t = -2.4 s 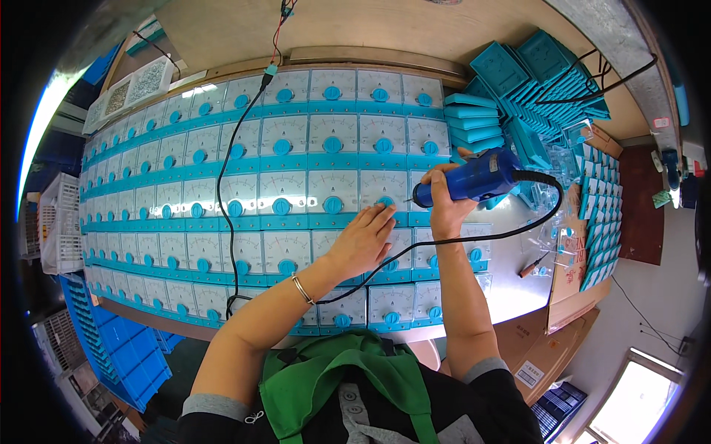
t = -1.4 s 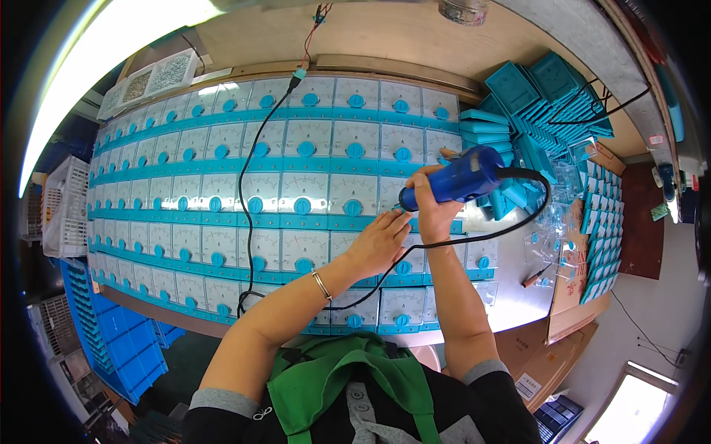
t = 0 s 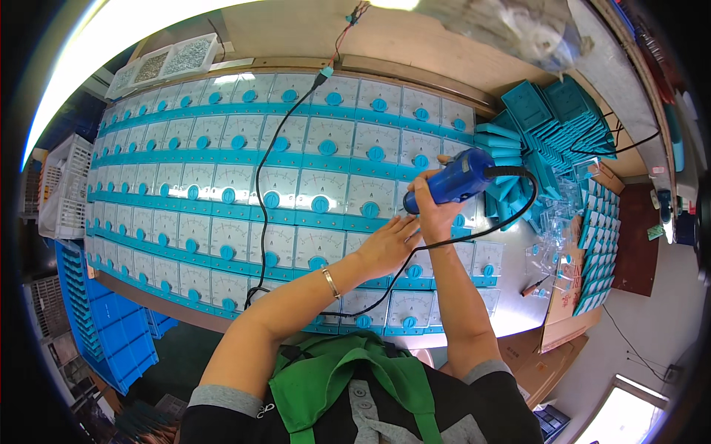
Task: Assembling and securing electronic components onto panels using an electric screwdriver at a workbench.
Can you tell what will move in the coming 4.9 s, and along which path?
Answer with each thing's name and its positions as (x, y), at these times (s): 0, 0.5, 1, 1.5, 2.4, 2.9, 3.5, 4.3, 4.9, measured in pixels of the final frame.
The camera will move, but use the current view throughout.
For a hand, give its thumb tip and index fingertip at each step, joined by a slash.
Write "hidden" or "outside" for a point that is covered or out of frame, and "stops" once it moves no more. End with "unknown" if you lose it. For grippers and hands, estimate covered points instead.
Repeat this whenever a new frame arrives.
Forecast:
blue corded electric screwdriver: (451, 183) (449, 184) (422, 174) (394, 177) (378, 164) (333, 155) (329, 170) (320, 157) (265, 153)
left hand: (408, 251)/(420, 233) (374, 244)/(381, 224) (375, 245)/(382, 223) (377, 249)/(384, 225) (334, 238)/(339, 218) (338, 241)/(342, 219) (338, 242)/(344, 221) (290, 232)/(294, 207) (294, 234)/(297, 211)
right hand: (419, 181)/(439, 162) (414, 181)/(436, 161) (385, 174)/(404, 154) (350, 181)/(373, 150) (336, 180)/(358, 148) (292, 165)/(315, 131) (291, 179)/(308, 148) (284, 167)/(307, 136) (232, 166)/(251, 130)

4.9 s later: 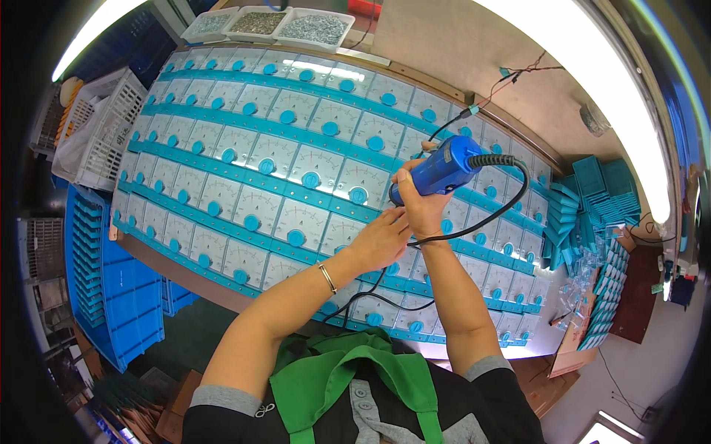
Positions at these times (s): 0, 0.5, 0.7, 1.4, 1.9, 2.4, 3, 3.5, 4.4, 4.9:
blue corded electric screwdriver: (438, 173) (432, 174) (437, 169) (419, 161) (383, 146) (389, 150) (385, 154) (392, 153) (392, 157) (384, 148)
left hand: (404, 246)/(414, 226) (403, 248)/(414, 227) (373, 240)/(383, 217) (358, 229)/(365, 205) (362, 235)/(367, 207) stops
right hand: (396, 172)/(423, 145) (388, 178)/(411, 154) (395, 165)/(420, 142) (382, 167)/(405, 144) (345, 147)/(371, 121) (349, 148)/(379, 124) (345, 154)/(376, 128) (352, 149)/(384, 129) (352, 153)/(385, 130) (347, 150)/(374, 131)

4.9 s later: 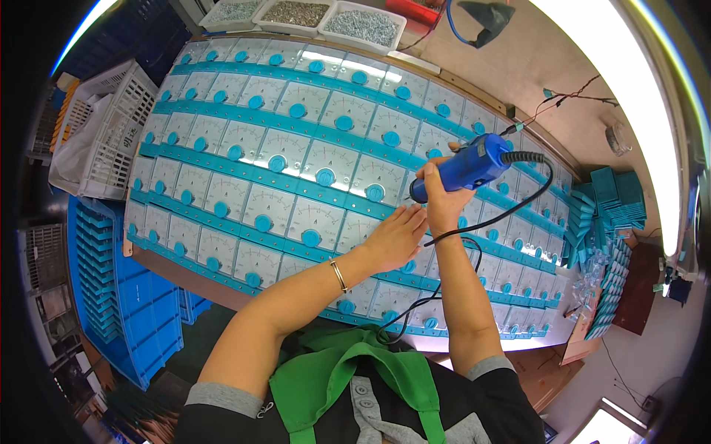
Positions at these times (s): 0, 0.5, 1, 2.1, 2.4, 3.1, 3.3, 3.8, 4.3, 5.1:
blue corded electric screwdriver: (462, 170) (457, 171) (454, 173) (415, 151) (418, 154) (410, 149) (405, 148) (393, 136) (346, 122) (335, 117)
left hand: (417, 248)/(426, 222) (378, 230)/(385, 204) (379, 229)/(389, 201) (384, 234)/(388, 205) (384, 235)/(390, 205) (377, 236)/(384, 211) (344, 222)/(351, 194) (338, 217)/(345, 189) (342, 218)/(345, 193) (297, 197)/(302, 171)
right hand: (426, 169)/(450, 150) (420, 165)/(447, 143) (413, 169)/(439, 152) (373, 146)/(404, 123) (375, 149)/(407, 125) (369, 145)/(397, 125) (363, 144)/(398, 118) (352, 140)/(381, 118) (303, 129)/(332, 100) (293, 127)/(320, 95)

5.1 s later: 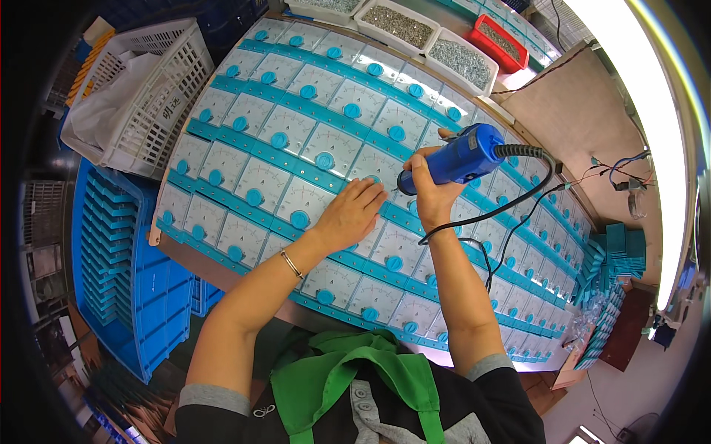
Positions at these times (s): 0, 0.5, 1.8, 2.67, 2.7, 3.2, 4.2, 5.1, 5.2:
blue corded electric screwdriver: (453, 161) (447, 165) (448, 169) (411, 140) (410, 141) (415, 144) (402, 144) (353, 116) (347, 118)
left hand: (374, 218)/(386, 194) (376, 217)/(385, 194) (374, 217)/(386, 193) (373, 229)/(385, 202) (373, 230)/(386, 202) (375, 233)/(387, 205) (327, 201)/(339, 175) stops
right hand: (410, 158)/(438, 132) (399, 164)/(427, 138) (404, 165)/(431, 141) (369, 135)/(403, 113) (368, 135)/(403, 113) (372, 136)/(406, 118) (356, 136)/(391, 119) (307, 117)/(339, 93) (304, 116)/(334, 93)

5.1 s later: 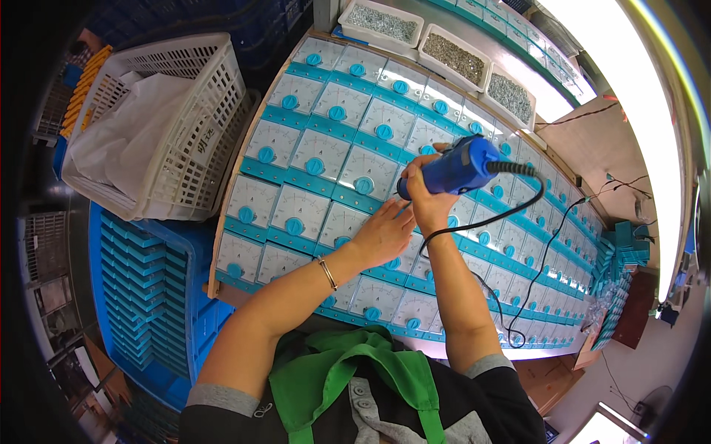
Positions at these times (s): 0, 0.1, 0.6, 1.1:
blue corded electric screwdriver: (451, 171) (445, 172) (442, 158) (429, 145)
left hand: (407, 239)/(415, 215) (406, 239)/(414, 215) (370, 220)/(377, 196) (370, 219)/(377, 194)
right hand: (406, 168)/(432, 144) (403, 167)/(428, 143) (403, 154)/(430, 130) (388, 146)/(412, 124)

